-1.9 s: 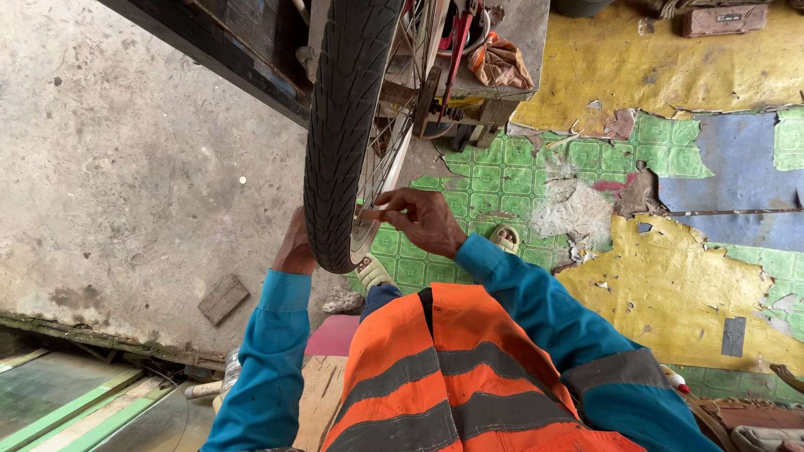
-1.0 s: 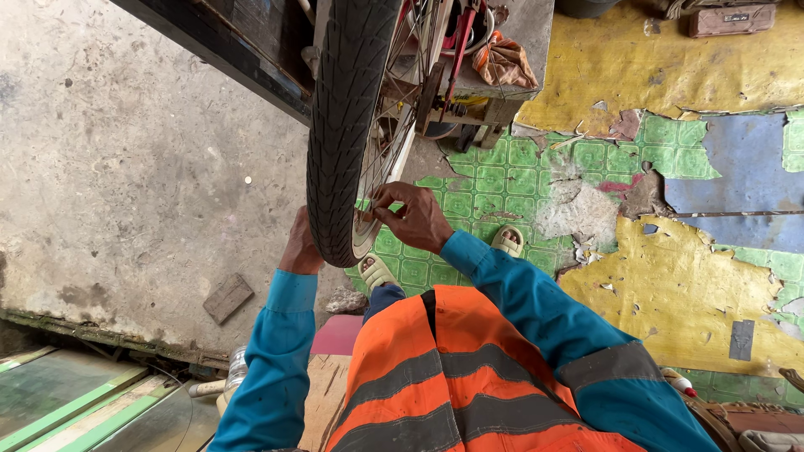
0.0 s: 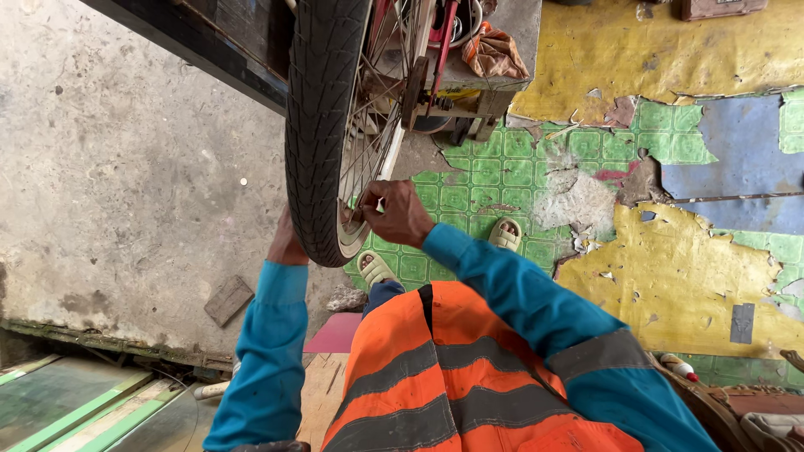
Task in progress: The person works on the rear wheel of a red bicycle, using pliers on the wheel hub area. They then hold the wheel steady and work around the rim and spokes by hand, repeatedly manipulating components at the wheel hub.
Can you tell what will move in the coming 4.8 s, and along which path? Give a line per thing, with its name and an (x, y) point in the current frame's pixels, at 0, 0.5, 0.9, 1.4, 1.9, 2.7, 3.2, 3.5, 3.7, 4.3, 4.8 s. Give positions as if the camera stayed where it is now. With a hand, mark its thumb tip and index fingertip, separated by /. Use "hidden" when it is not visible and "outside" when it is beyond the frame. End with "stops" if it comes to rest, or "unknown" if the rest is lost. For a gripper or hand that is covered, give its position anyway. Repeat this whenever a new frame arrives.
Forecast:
bicycle wheel with black tire: (339, 118) (343, 119) (346, 121) (348, 123) (356, 118) (359, 118) (355, 121) (347, 121) (350, 122) stops
small rusty spoke wrench: (358, 212) (360, 210) (362, 213) (361, 213) (367, 210) (371, 206) (388, 217) (382, 215) (375, 221) (368, 216) (366, 217)
left hand: (306, 190)/(322, 178) (314, 178)/(329, 170) (317, 181)/(324, 171) (320, 183)/(332, 175) (338, 196)/(335, 179) (312, 178)/(331, 171) (321, 194)/(333, 175) (317, 201)/(332, 182) (320, 200)/(329, 183) (342, 222)/(338, 196) (338, 228)/(340, 200)
right hand: (363, 209)/(364, 210) (367, 209)/(367, 210) (369, 212)/(370, 213) (370, 211)/(371, 212) (369, 208)/(368, 209) (374, 203)/(374, 203) (406, 221)/(400, 217) (395, 217)/(391, 216) (379, 219)/(377, 217) (373, 221)/(367, 217) (373, 218)/(368, 218)

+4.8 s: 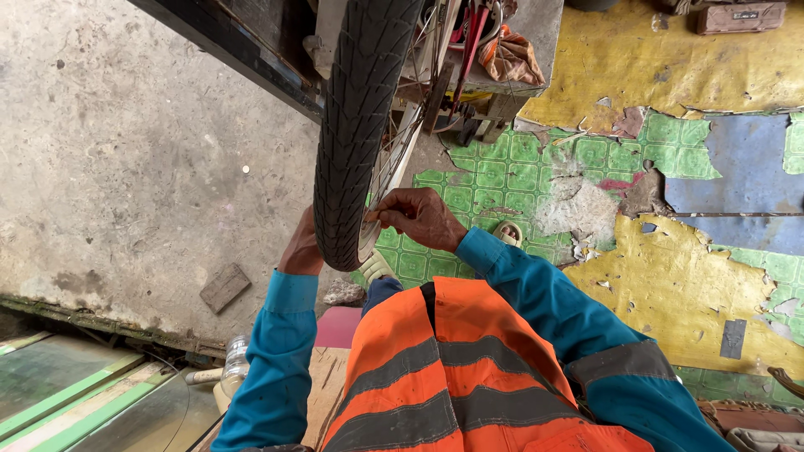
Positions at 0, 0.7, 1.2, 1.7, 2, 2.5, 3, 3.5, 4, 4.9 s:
left hand: (345, 224)/(348, 196) (309, 204)/(328, 188) (313, 199)/(324, 181) (327, 190)/(338, 174) (330, 193)/(339, 176) (340, 210)/(332, 186) (318, 197)/(331, 181) (309, 199)/(327, 185) (326, 214)/(326, 188) (314, 185)/(334, 169)

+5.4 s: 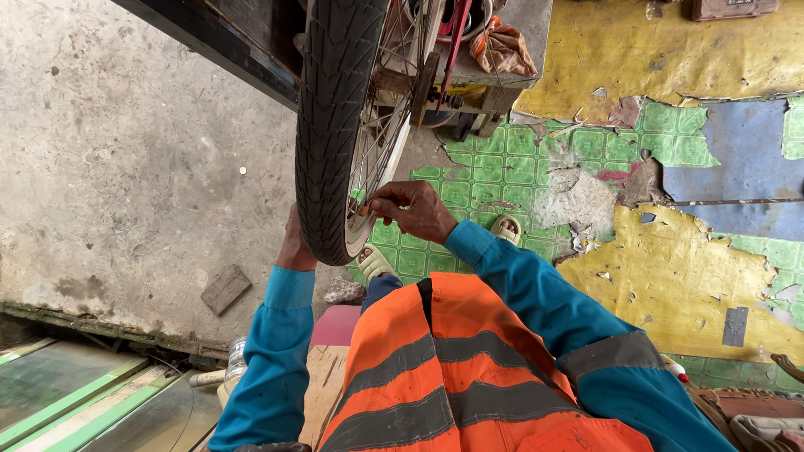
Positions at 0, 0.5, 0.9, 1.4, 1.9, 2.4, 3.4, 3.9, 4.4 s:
bicycle wheel with black tire: (348, 118) (345, 117) (341, 116) (347, 117) (349, 116) (340, 118) (339, 122) (334, 123) (327, 121)
small rusty spoke wrench: (366, 208) (364, 206) (362, 207) (365, 208) (367, 207) (364, 207) (366, 211) (404, 211) (383, 213)
left hand: (302, 196)/(318, 180) (304, 200)/(315, 180) (325, 199)/(325, 175) (318, 197)/(324, 174) (316, 202)/(319, 174) (324, 182)/(338, 169) (297, 186)/(318, 174) (323, 202)/(335, 190) (305, 194)/(323, 195)
right hand: (375, 206)/(371, 206) (373, 200)/(368, 201) (367, 206)/(363, 202) (369, 210)/(367, 206) (377, 207)/(366, 206) (373, 207)/(370, 203) (380, 213)/(371, 205) (419, 212)/(411, 210) (398, 218)/(393, 212)

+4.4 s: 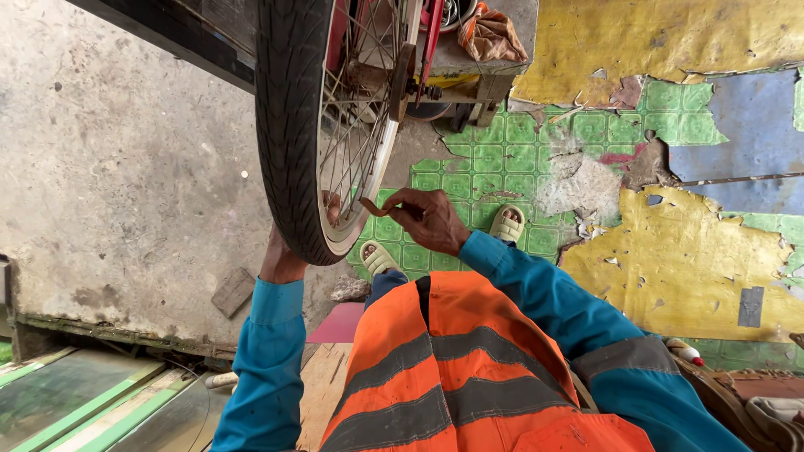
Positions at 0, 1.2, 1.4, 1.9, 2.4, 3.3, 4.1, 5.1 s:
small rusty spoke wrench: (379, 210) (356, 207) (354, 207) (355, 202) (359, 206) (363, 210) (358, 208) (354, 208)
left hand: (300, 194)/(318, 195) (320, 204)/(323, 194) (313, 205)/(317, 188) (324, 199)/(325, 189) (333, 215)/(328, 199) (335, 225)/(337, 212) (329, 221)/(333, 208) (323, 214)/(325, 198)
right hand: (394, 214)/(389, 208) (364, 211)/(363, 207) (357, 210)/(357, 204) (365, 202)/(361, 199) (366, 219)/(363, 204) (379, 216)/(379, 210) (366, 214)/(362, 207) (364, 209)/(367, 203)

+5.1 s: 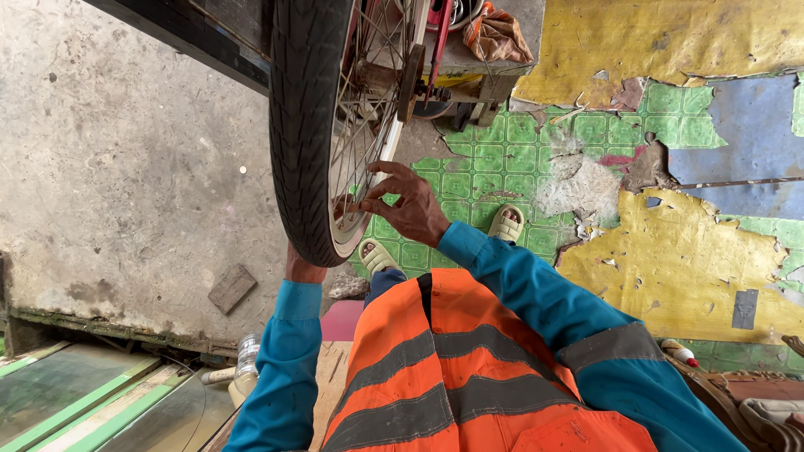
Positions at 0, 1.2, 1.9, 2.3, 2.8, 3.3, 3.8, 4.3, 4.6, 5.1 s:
small rusty spoke wrench: (356, 206) (353, 213) (353, 214) (354, 213) (360, 213) (357, 209) (359, 205) (361, 196) (361, 191) (358, 188)
left hand: (324, 211)/(325, 194) (309, 209)/(315, 192) (308, 212)/(311, 194) (310, 210)/(316, 195) (312, 210)/(320, 197) (309, 208)/(315, 192) (312, 214)/(311, 197) (317, 209)/(321, 191) (283, 197)/(307, 180) (288, 190)/(312, 178)
right hand: (365, 207)/(369, 201) (360, 211)/(368, 210) (365, 215)/(370, 212) (364, 214)/(371, 211) (367, 212)/(370, 208) (364, 208)/(366, 208) (364, 205)/(366, 203) (367, 196)/(370, 194) (366, 189)/(371, 188) (361, 189)/(367, 189)

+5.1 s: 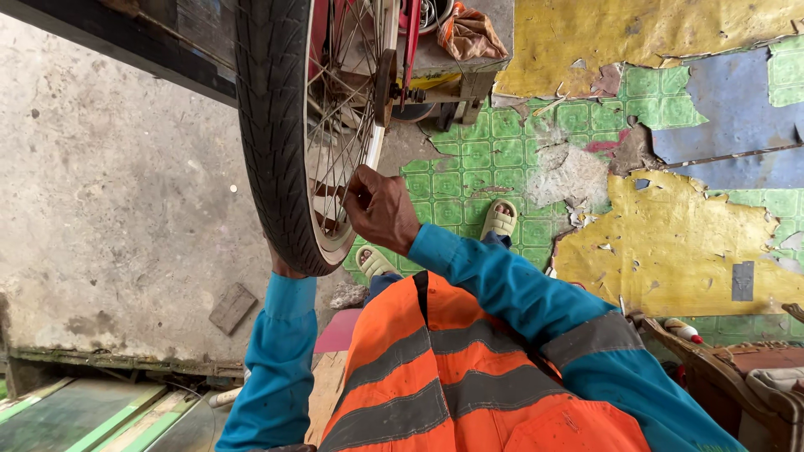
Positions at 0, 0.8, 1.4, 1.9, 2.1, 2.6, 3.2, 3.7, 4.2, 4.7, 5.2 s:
small rusty spoke wrench: (344, 196) (340, 200) (343, 200) (338, 187) (342, 208) (364, 210) (350, 209) (345, 214) stops
left hand: (277, 204)/(300, 190) (305, 209)/(304, 188) (294, 201)/(303, 188) (301, 185)/(314, 173) (305, 202)/(314, 190) (318, 212)/(320, 197) (323, 219)/(325, 203) (316, 214)/(322, 200) (308, 216)/(313, 203) (313, 217)/(322, 211) (299, 212)/(311, 205)
right hand: (348, 196)/(354, 196) (346, 201)/(350, 202) (344, 200)/(354, 202) (345, 188)/(358, 193) (348, 208)/(360, 207) (385, 218)/(390, 216) (358, 212)/(357, 201) (356, 219)/(363, 218) (354, 219)/(361, 218) stops

